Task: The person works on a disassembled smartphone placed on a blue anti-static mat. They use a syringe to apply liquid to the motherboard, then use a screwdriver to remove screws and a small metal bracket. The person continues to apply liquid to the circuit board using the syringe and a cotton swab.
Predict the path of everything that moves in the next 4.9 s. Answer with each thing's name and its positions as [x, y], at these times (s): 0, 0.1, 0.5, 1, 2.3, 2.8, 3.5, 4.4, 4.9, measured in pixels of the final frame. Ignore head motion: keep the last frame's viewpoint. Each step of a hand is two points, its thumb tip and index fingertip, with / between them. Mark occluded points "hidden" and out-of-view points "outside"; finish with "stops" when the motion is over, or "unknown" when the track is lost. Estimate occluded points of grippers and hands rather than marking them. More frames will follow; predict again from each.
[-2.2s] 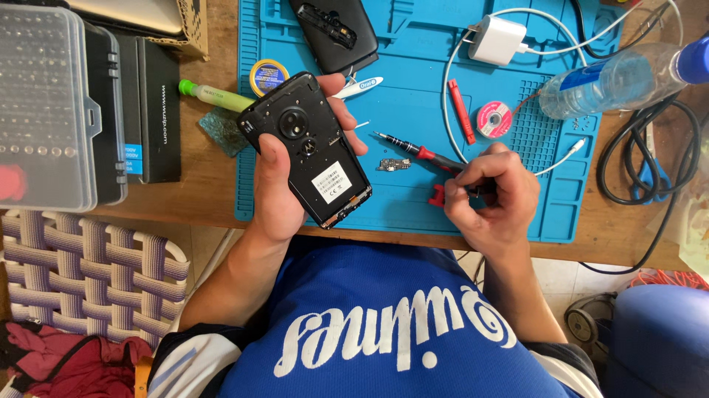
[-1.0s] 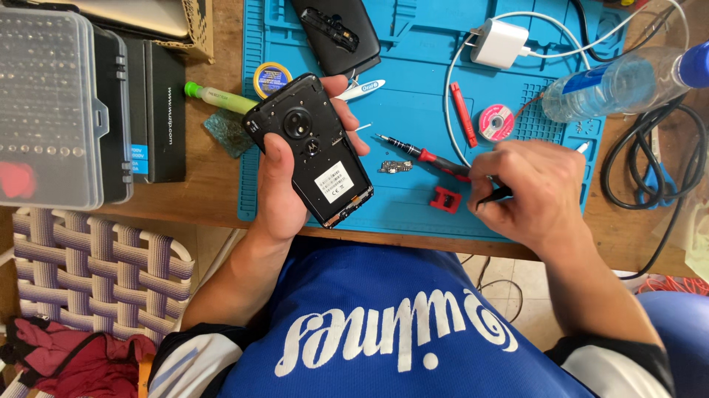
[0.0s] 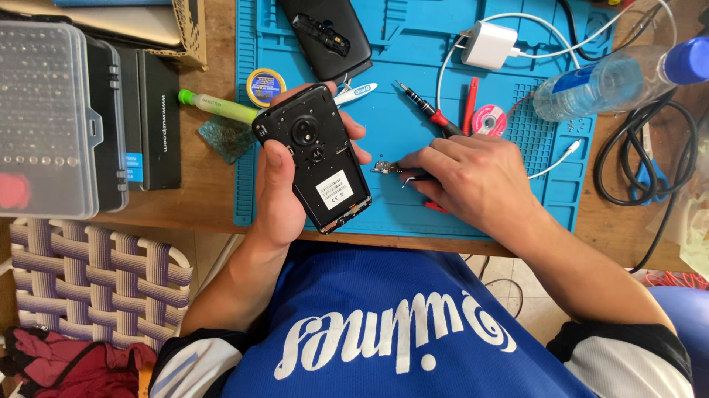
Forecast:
black opened smartphone with white label: [314, 158] [313, 158] [332, 160] [401, 172] [399, 166] stops
small circuit board: [385, 167] [387, 167] [408, 151] [476, 157] [474, 175] [484, 170] [476, 164] [472, 165] [501, 178]
black curved tweezers: [420, 177] [417, 176] [442, 164] [505, 164] [468, 161] [473, 184] [470, 195] [471, 191] [468, 178]
left hand: [273, 148]/[329, 91] [272, 146]/[328, 92] [302, 139]/[335, 99] [409, 147]/[413, 86] [433, 189]/[430, 161] [433, 186]/[430, 171] [430, 185]/[415, 178] [433, 190]/[414, 192] [450, 222]/[440, 166]
right hand: [407, 172]/[412, 164] [399, 179]/[403, 161] [436, 166]/[426, 152] [466, 158]/[467, 165] [483, 152]/[455, 151] [446, 185]/[456, 170] [450, 197]/[449, 186] [455, 188]/[446, 157] [440, 193]/[438, 196]

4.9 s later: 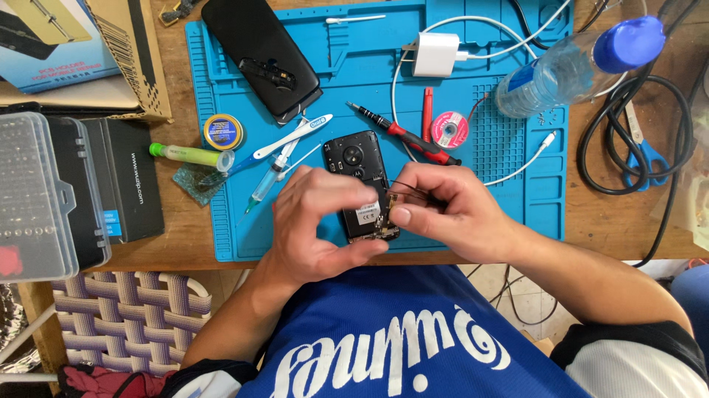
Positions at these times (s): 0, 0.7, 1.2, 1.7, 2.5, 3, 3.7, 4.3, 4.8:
small circuit board: [383, 216] [369, 212] [371, 212] [377, 216] stops
black curved tweezers: [419, 195] [427, 204] [422, 217] [429, 212] [422, 212] [414, 210] [414, 212] [420, 210] [419, 209]
left hand: [392, 247]/[374, 192] [379, 250]/[372, 175] [383, 248]/[372, 176] [388, 247]/[379, 181] [388, 249]/[379, 185] [384, 243]/[369, 187] [383, 244]/[369, 186] [387, 238]/[370, 187] [390, 245]/[376, 189]
right hand: [391, 214]/[393, 216] [408, 202]/[397, 212] [393, 218]/[387, 221] [400, 210]/[394, 216] [396, 208]/[395, 220] [393, 227]/[394, 205] [399, 221]/[392, 208] stops

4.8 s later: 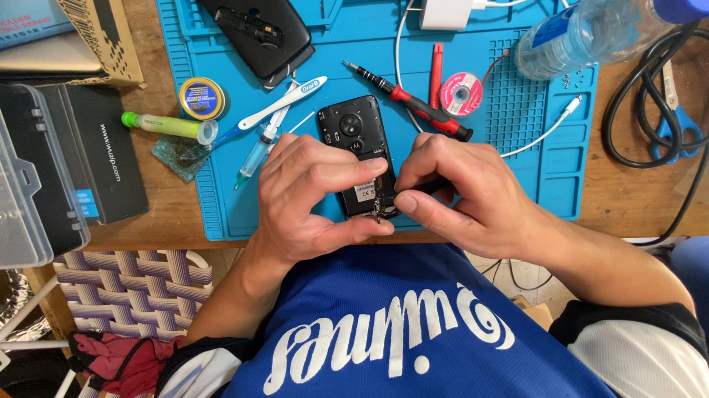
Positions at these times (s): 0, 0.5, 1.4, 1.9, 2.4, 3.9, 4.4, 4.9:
small circuit board: [378, 197] [377, 198] [389, 182] [385, 189] [350, 192] [370, 222] stops
black curved tweezers: [427, 188] [419, 195] [407, 176] [342, 203] [297, 201] [332, 218] [327, 214] [319, 212]
left hand: [392, 229]/[377, 165] [389, 233]/[375, 166] [390, 243]/[368, 148] [365, 205]/[352, 194] [331, 204]/[319, 192] [353, 222]/[353, 202] [357, 220]/[353, 197] [352, 222]/[337, 188]
right hand: [399, 198]/[409, 190] [397, 216]/[409, 184] [395, 203]/[407, 178] [369, 215]/[384, 185] [430, 186]/[461, 128] [377, 262]/[362, 199] [375, 263]/[359, 187] [373, 263]/[362, 191]

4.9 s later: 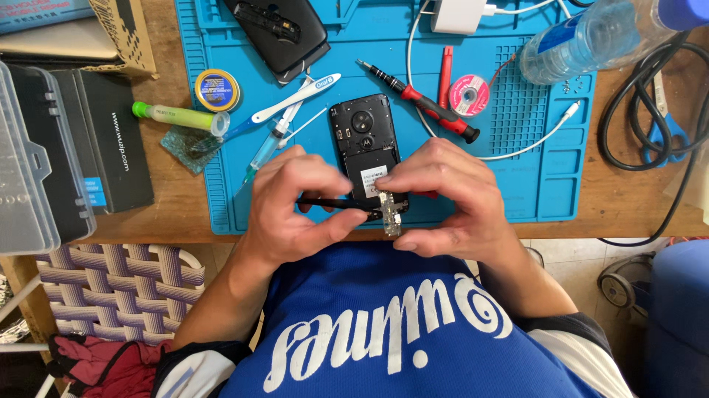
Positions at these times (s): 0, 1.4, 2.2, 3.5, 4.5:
small circuit board: [390, 213] [388, 213] [388, 225] [411, 160] [405, 155]
black curved tweezers: [337, 203] [352, 213] [351, 228] [394, 177] [396, 169]
left hand: [368, 214]/[354, 181] [365, 223]/[372, 213] [372, 229]/[359, 224] [387, 193]/[384, 170] [388, 166]/[373, 165]
right hand: [390, 253]/[380, 184] [391, 253]/[378, 181] [389, 257]/[389, 193] [452, 151]/[370, 169] [446, 161]/[379, 150]

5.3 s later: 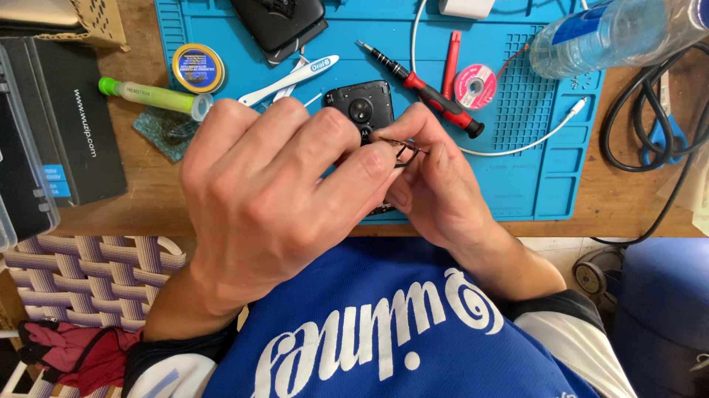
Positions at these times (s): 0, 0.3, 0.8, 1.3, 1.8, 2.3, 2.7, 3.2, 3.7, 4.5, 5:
small circuit board: [403, 144] [403, 143] [395, 158] [364, 202] [367, 201] [366, 201] [367, 206] [363, 208] [371, 221] [329, 232] [334, 231]
black curved tweezers: [402, 159] [402, 156] [388, 175] [329, 203] [327, 203] [333, 200] [340, 206] [332, 207] [345, 222] [294, 232] [301, 231]
clear syringe with green needle: [284, 93] [284, 93] [284, 93] [284, 93] [284, 93] [284, 93] [284, 93] [284, 93] [284, 93] [284, 93] [216, 154]
left hand: [363, 110]/[346, 176] [371, 109]/[346, 173] [380, 146]/[355, 175] [346, 202]/[346, 195] [350, 206]/[343, 190] [354, 202]/[351, 184] [353, 206]/[353, 190] [350, 207]/[349, 194] [359, 218]/[354, 207] [311, 238]/[318, 216] [319, 237]/[322, 215]
right hand: [439, 153]/[385, 143] [433, 148]/[388, 147] [413, 172]/[393, 146] [362, 238]/[369, 171] [364, 235]/[370, 171] [368, 231]/[368, 171] [365, 239]/[365, 178] [360, 242]/[363, 183] [427, 176]/[429, 153] [268, 111]/[272, 120] [271, 121]/[238, 103]

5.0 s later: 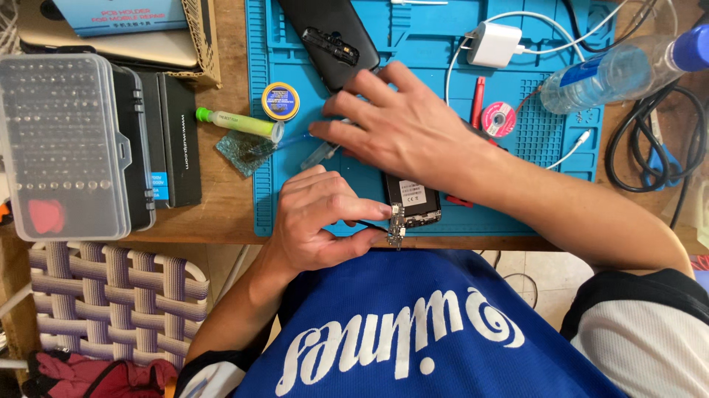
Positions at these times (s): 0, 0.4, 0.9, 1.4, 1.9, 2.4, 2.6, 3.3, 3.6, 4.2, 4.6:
small circuit board: [397, 224] [397, 227] [395, 217] [380, 190] [378, 180] [394, 156] [403, 164] [394, 160] [411, 161] [441, 191] [442, 189]
black curved tweezers: [369, 224] [369, 226] [367, 219] [350, 198] [347, 192] [353, 186] [362, 193] hidden hidden hidden hidden
clear syringe with green needle: [320, 154] [323, 150] [429, 124] [493, 152] [509, 133] [552, 139] [570, 128] [528, 125] [556, 110] [562, 124] [541, 132]
left hand: [385, 229]/[386, 212] [384, 228]/[387, 213] [384, 222]/[381, 210] [372, 200]/[367, 188] [370, 193]/[361, 179] [386, 179]/[377, 159] [395, 186]/[384, 165] [389, 182]/[380, 167] [403, 177]/[395, 165] [433, 195]/[425, 181] [432, 192]/[427, 176]
right hand: [337, 141]/[316, 125] [335, 141]/[336, 126] [422, 141]/[426, 119] [503, 180]/[527, 142] [522, 150]/[547, 120] [594, 168]/[603, 134] [618, 142]/[613, 120] [571, 152]/[686, 68] [605, 126]/outside [609, 129]/outside [572, 147]/[675, 56]

